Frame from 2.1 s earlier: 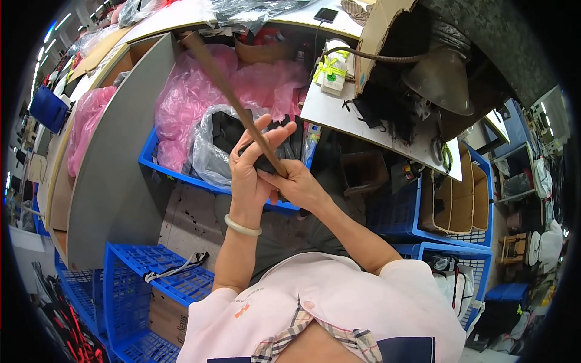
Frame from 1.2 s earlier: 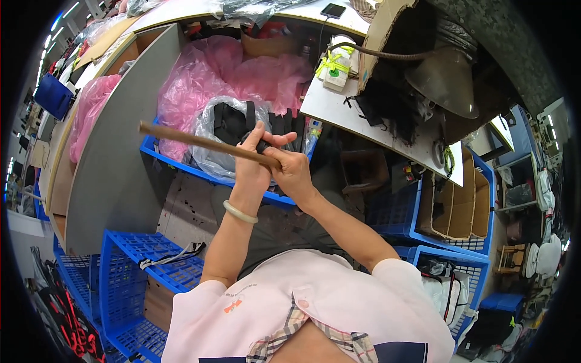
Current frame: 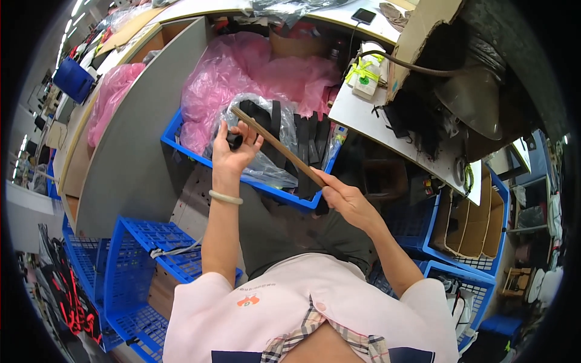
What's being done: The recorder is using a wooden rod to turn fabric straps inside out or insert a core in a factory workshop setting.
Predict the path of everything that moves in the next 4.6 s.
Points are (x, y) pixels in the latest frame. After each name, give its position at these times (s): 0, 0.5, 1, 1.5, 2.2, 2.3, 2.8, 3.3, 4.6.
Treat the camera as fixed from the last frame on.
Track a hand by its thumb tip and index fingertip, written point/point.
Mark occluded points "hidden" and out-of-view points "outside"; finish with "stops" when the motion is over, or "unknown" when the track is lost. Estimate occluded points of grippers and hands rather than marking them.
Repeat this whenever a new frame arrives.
wooden rod: (283, 151) (281, 170) (287, 156) (287, 150) (288, 169) (305, 178) (263, 139) (267, 91) (375, 109)
short black fabric sleeve: (234, 140) (225, 140) (242, 121) (258, 126) (240, 139) (233, 142) (250, 170) (233, 142) (263, 128)
long black webbing strap: hidden hidden hidden hidden (273, 119) (273, 119) (273, 119) (261, 116) (357, 222)
left hand: (225, 122)/(233, 130) (213, 118)/(221, 134) (257, 110)/(262, 129) (276, 122)/(283, 140) (250, 137)/(269, 129) (241, 139)/(261, 127) (248, 160)/(260, 157) (246, 131)/(242, 129) (269, 105)/(273, 110)
right hand: (317, 196)/(311, 170) (331, 198)/(320, 182) (328, 182)/(333, 189) (316, 176)/(316, 183) (330, 205)/(333, 211) (336, 216)/(342, 222) (268, 173)/(272, 177) (268, 115)/(273, 115) (334, 153)/(335, 151)

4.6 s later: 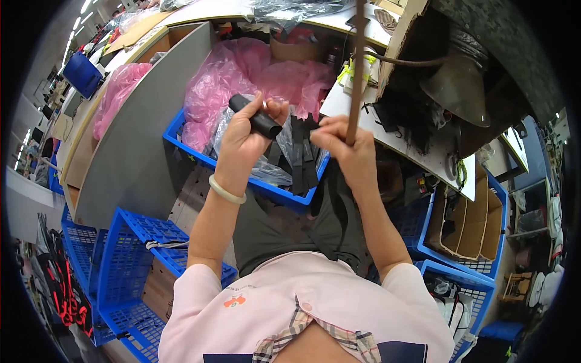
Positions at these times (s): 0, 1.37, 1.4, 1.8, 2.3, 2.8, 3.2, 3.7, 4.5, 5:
wooden rod: (356, 95) (251, 166) (253, 165) (270, 174) (353, 69) (292, 113) (300, 117) (285, 140) (375, 112) (373, 106)
short black fabric sleeve: (255, 116) (273, 132) (272, 129) (278, 127) (305, 141) (294, 180) (296, 180) (294, 168) hidden hidden
long black webbing strap: (340, 200) (305, 178) (305, 176) (287, 141) (304, 143) (293, 176) (294, 177) (294, 163) hidden hidden
left hand: (261, 95)/(264, 100) (280, 111)/(285, 110) (275, 110)/(282, 108) (291, 113)/(300, 115) (316, 151)/(316, 158) (302, 161)/(314, 173) (303, 167)/(306, 172) (299, 165)/(296, 165) (346, 155)/(345, 151) (369, 150)/(376, 127)
right hand: (318, 136)/(319, 135) (292, 166)/(289, 147) (290, 167)/(288, 148) (307, 168)/(307, 147) (308, 109)/(315, 119) (292, 144)/(303, 148) (298, 145)/(305, 148) (327, 144)/(326, 140) (389, 123)/(390, 123) (389, 125)/(392, 120)

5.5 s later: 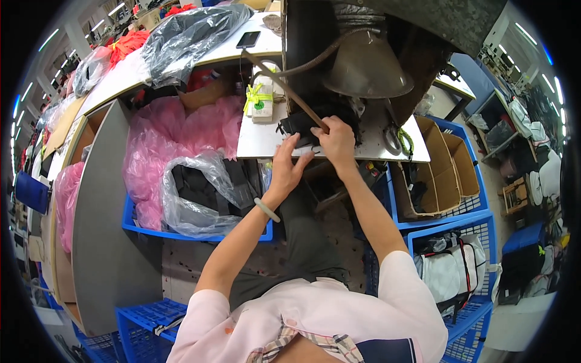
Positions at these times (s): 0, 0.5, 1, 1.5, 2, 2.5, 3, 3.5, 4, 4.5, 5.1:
wooden rod: (298, 100) (295, 141) (254, 191) (290, 170) (301, 146) (304, 139) (284, 152) (278, 157) (284, 173) (232, 166) (239, 158)
short black fabric sleeve: (304, 132) (278, 156) (282, 184) (286, 179) (287, 193) (297, 187) (301, 185) (289, 186) (270, 190) (251, 201) (261, 196)
left hand: (309, 155)/(300, 138) (275, 158)/(267, 157) (277, 176)/(273, 177) (276, 182)/(283, 177) (290, 184)/(300, 182) (291, 182)/(300, 180) (312, 199)/(303, 174) (288, 186)/(291, 178) (268, 191)/(267, 186) (243, 190)/(247, 188) (254, 193)/(258, 192)
right hand: (317, 128)/(322, 125) (291, 174)/(294, 157) (295, 203)/(293, 194) (303, 186)/(296, 175) (310, 195)/(309, 188) (310, 191)/(309, 185) (318, 185)/(323, 180) (299, 181)/(303, 178) (278, 191)/(281, 190) (256, 194)/(262, 190) (269, 188)/(269, 171)

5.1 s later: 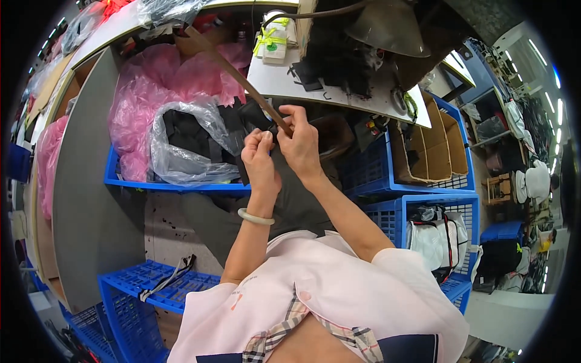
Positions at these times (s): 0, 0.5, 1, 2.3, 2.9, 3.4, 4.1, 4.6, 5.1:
wooden rod: (254, 94) (267, 80) (263, 93) (258, 72) (257, 89) (186, 130) (217, 84) (245, 92) (268, 86)
short black fabric sleeve: (271, 138) (258, 131) (248, 131) (217, 121) (230, 136) (224, 141) (226, 136) (238, 133) (228, 132)
left hand: (266, 134)/(269, 133) (245, 133)/(250, 130) (236, 127)/(240, 141) (206, 125)/(216, 130) (222, 136)/(225, 137) (224, 134)/(228, 134) (221, 138)/(229, 134) (232, 143)/(237, 132) (211, 135)/(221, 118)
right hand: (283, 129)/(285, 111) (267, 141)/(261, 120) (255, 136)/(249, 111) (229, 123)/(222, 114) (237, 125)/(239, 122) (237, 132)/(238, 126) (248, 116)/(250, 102) (254, 117)/(256, 111) (248, 131)/(253, 142)

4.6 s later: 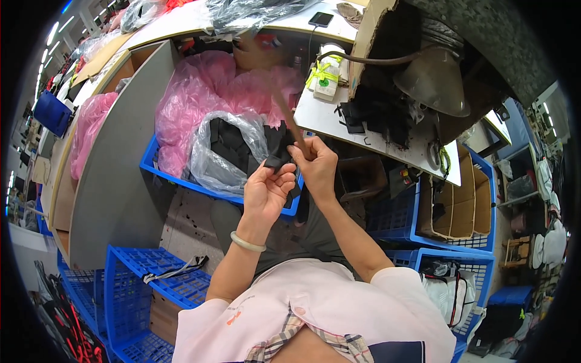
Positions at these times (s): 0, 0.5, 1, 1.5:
wooden rod: (290, 123) (312, 123) (275, 146) (280, 133)
short black fabric sleeve: (277, 160) (268, 157) (260, 166) (262, 156)
left hand: (269, 167)/(276, 158) (251, 156)/(264, 143) (246, 140)/(262, 131) (255, 131)/(278, 123)
right hand: (294, 147)/(297, 143) (287, 161)/(289, 172) (267, 171)/(271, 191) (265, 159)/(266, 191)

